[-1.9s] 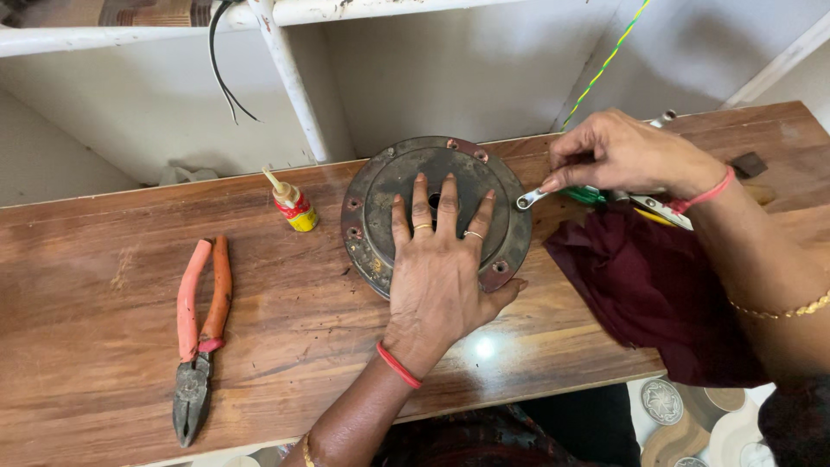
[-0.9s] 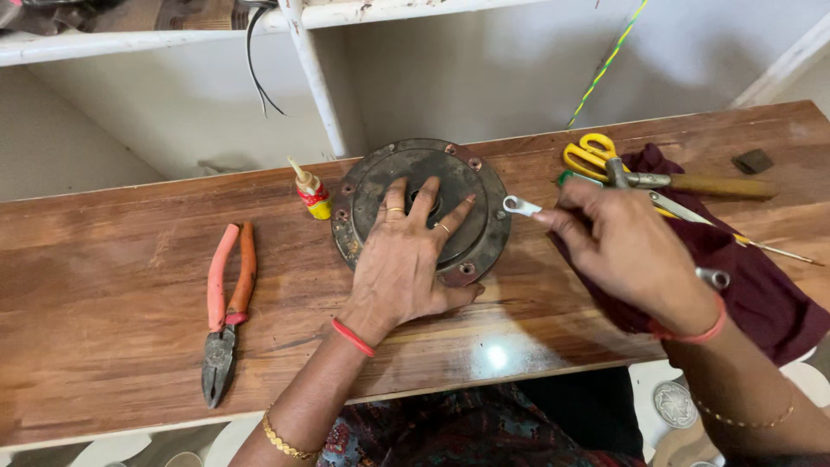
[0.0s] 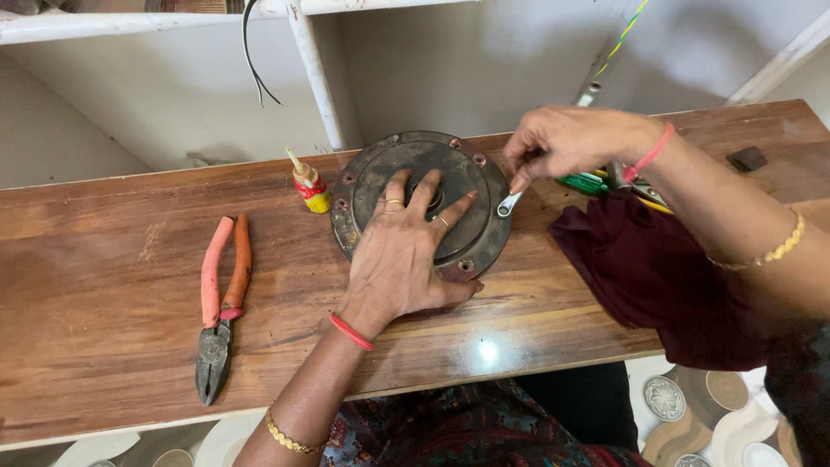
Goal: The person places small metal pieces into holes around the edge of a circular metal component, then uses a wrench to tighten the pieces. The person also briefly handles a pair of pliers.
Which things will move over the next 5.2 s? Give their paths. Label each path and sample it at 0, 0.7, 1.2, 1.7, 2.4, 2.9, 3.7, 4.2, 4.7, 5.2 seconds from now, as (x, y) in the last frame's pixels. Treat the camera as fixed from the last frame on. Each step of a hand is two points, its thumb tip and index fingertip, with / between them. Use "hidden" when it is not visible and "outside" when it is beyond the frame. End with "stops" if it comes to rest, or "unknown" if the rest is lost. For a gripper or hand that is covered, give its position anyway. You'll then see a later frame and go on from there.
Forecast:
silver ring wrench: (549, 149) (603, 205) (549, 150) (589, 215) (575, 175) (531, 143) (595, 241) (580, 177) (533, 157) (588, 236)
left hand: (471, 290)/(471, 193) (470, 291)/(468, 195) (469, 291)/(469, 196) (468, 289)/(467, 197) (469, 290)/(468, 195) (468, 287)/(469, 194) (465, 289)/(468, 194) (461, 297)/(472, 204) (450, 293)/(471, 206) (446, 290)/(468, 203)
right hand: (519, 191)/(520, 189) (549, 203)/(558, 204) (513, 200)/(523, 193) (524, 213)/(547, 213) (522, 208)/(536, 203) (502, 200)/(517, 191) (521, 218)/(546, 222) (534, 207)/(545, 204) (507, 216)/(509, 210) (521, 231)/(535, 229)

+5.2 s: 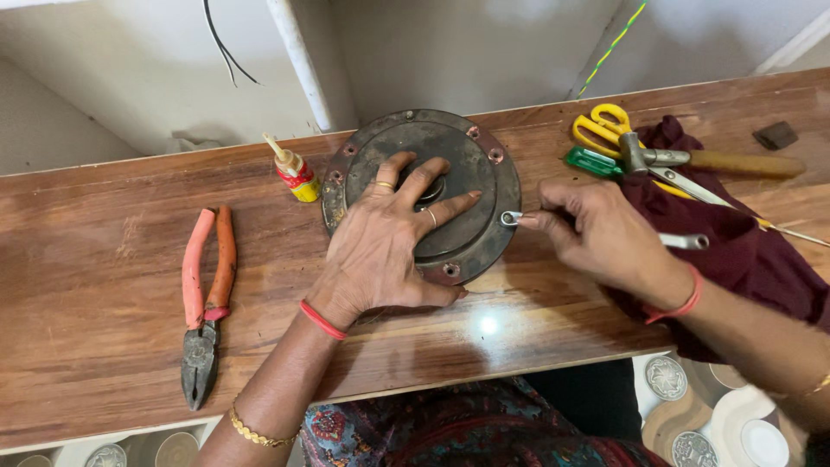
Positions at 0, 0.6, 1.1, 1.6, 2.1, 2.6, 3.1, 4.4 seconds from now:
silver ring wrench: (606, 231) (619, 182) (563, 171) (538, 159) (590, 282) (569, 171) (547, 154) (620, 180)
left hand: (450, 289)/(475, 196) (482, 284)/(472, 188) (456, 290)/(475, 197) (458, 287)/(476, 195) (470, 282)/(473, 190) (472, 281)/(471, 188) (469, 280)/(467, 186) (433, 293)/(462, 213)
right hand: (533, 225)/(547, 223) (543, 211)/(563, 202) (513, 225)/(522, 216) (500, 229)/(520, 191) (509, 241)/(546, 244) (511, 217)/(537, 197) (500, 218)/(518, 191) (548, 180)/(551, 170)

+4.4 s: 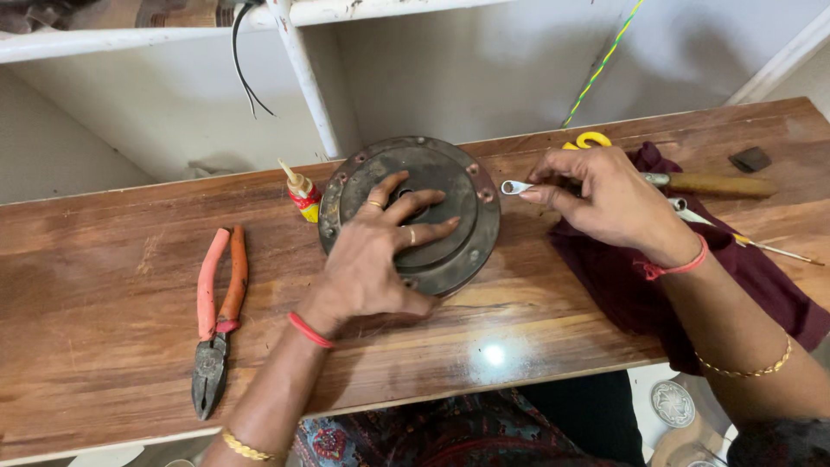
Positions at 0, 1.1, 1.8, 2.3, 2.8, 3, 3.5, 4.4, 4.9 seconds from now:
silver ring wrench: (594, 196) (542, 155) (558, 237) (571, 174) (524, 171) (526, 179) (525, 210) (566, 178) (540, 145)
left hand: (425, 305)/(451, 229) (421, 298)/(440, 200) (422, 291)/(439, 199) (423, 294)/(438, 200) (489, 240)/(483, 225) (487, 231)/(487, 213) (501, 233)/(503, 177) (460, 266)/(437, 174) (461, 267)/(435, 173)
right hand: (529, 197)/(532, 188) (491, 198)/(505, 190) (492, 213)/(507, 212) (502, 177)/(508, 176) (546, 106)/(538, 112) (550, 128)/(540, 125) (524, 229)/(508, 212) (525, 194)/(516, 189) (507, 180)/(509, 181)

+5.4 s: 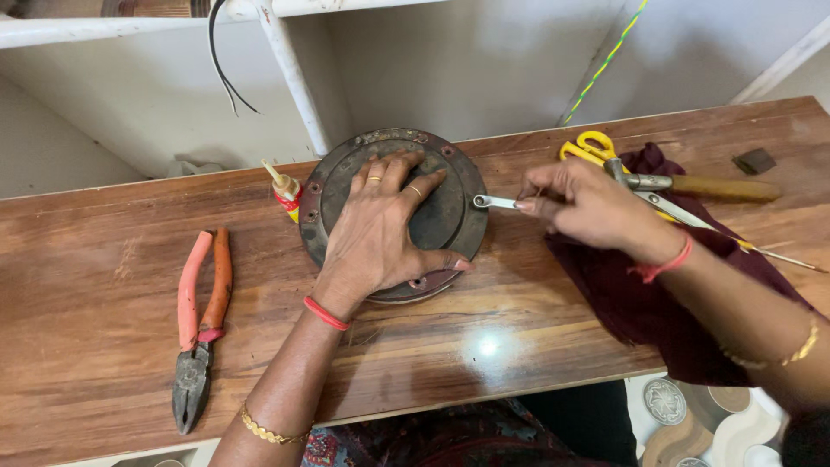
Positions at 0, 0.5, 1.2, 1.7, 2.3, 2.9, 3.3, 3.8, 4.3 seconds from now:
silver ring wrench: (571, 213) (573, 180) (526, 138) (571, 198) (576, 172) (521, 130) (518, 129) (511, 125) (544, 163)
left hand: (461, 271)/(435, 174) (464, 271)/(438, 172) (462, 271)/(436, 172) (463, 272)/(437, 174) (460, 271)/(440, 184) (457, 269)/(440, 187) (458, 272)/(440, 189) (459, 271)/(441, 187) (450, 278)/(447, 192)
right hand: (520, 211)/(532, 217) (517, 183)/(535, 192) (491, 189)/(500, 184) (511, 199)/(533, 193) (510, 192)/(525, 190) (484, 193)/(498, 184) (484, 193)/(499, 182) (487, 187)/(496, 175) (500, 211)/(522, 189)

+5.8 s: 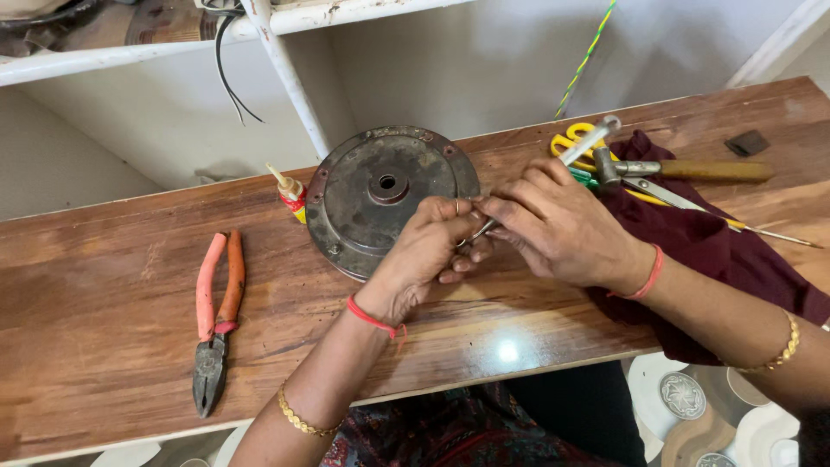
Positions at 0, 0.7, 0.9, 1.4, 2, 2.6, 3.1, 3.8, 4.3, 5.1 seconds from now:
round dark metal motor housing: (392, 202) (388, 204) (388, 204) (388, 204) (387, 206) (393, 205) (391, 205) (389, 205) (394, 209) (395, 229)
silver ring wrench: (534, 183) (553, 173) (542, 161) (524, 153) (562, 230) (517, 155) (508, 145) (565, 228) (571, 237) (563, 138)
left hand: (483, 210)/(495, 225) (428, 216)/(399, 164) (426, 212)/(400, 162) (415, 206)/(397, 162) (399, 197)/(395, 161) (402, 205)/(406, 171) (402, 208)/(407, 172) (400, 203)/(403, 169) (419, 197)/(379, 156) (420, 212)/(406, 178)
right hand: (502, 232)/(488, 208) (500, 196)/(517, 192) (493, 191)/(517, 183) (494, 191)/(497, 184) (508, 209)/(521, 210) (477, 212)/(489, 205) (476, 220)/(471, 208) (471, 210)/(479, 208) (495, 188)/(507, 192) (492, 166)/(486, 155)

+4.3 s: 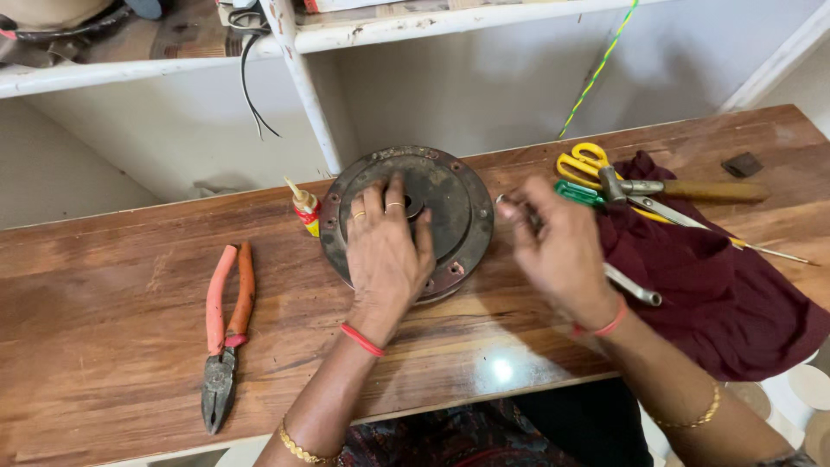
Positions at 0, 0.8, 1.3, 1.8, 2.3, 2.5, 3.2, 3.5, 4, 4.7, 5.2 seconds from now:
round dark metal motor housing: (406, 223) (408, 243) (413, 237) (408, 228) stops
silver ring wrench: (580, 250) (569, 156) (544, 151) (557, 168) (591, 218) (572, 154) (561, 180) (571, 234) (566, 155) (534, 153) (560, 230)
left hand: (430, 212)/(392, 172) (432, 227)/(418, 193) (440, 232)/(428, 190) (432, 226)/(434, 192) (434, 226)/(430, 193) (436, 229)/(433, 196) (435, 228)/(430, 196) (436, 227)/(429, 195) (439, 228)/(430, 196) (435, 228)/(424, 197) (435, 223)/(423, 194)
right hand: (505, 203)/(517, 208) (500, 183)/(494, 172) (488, 190)/(478, 180) (494, 197)/(488, 191) (510, 177)/(509, 173) (506, 179)/(496, 172) (491, 200)/(482, 196) (493, 210)/(492, 203) (506, 189)/(494, 180) (484, 204)/(488, 192) (479, 195)/(489, 190)

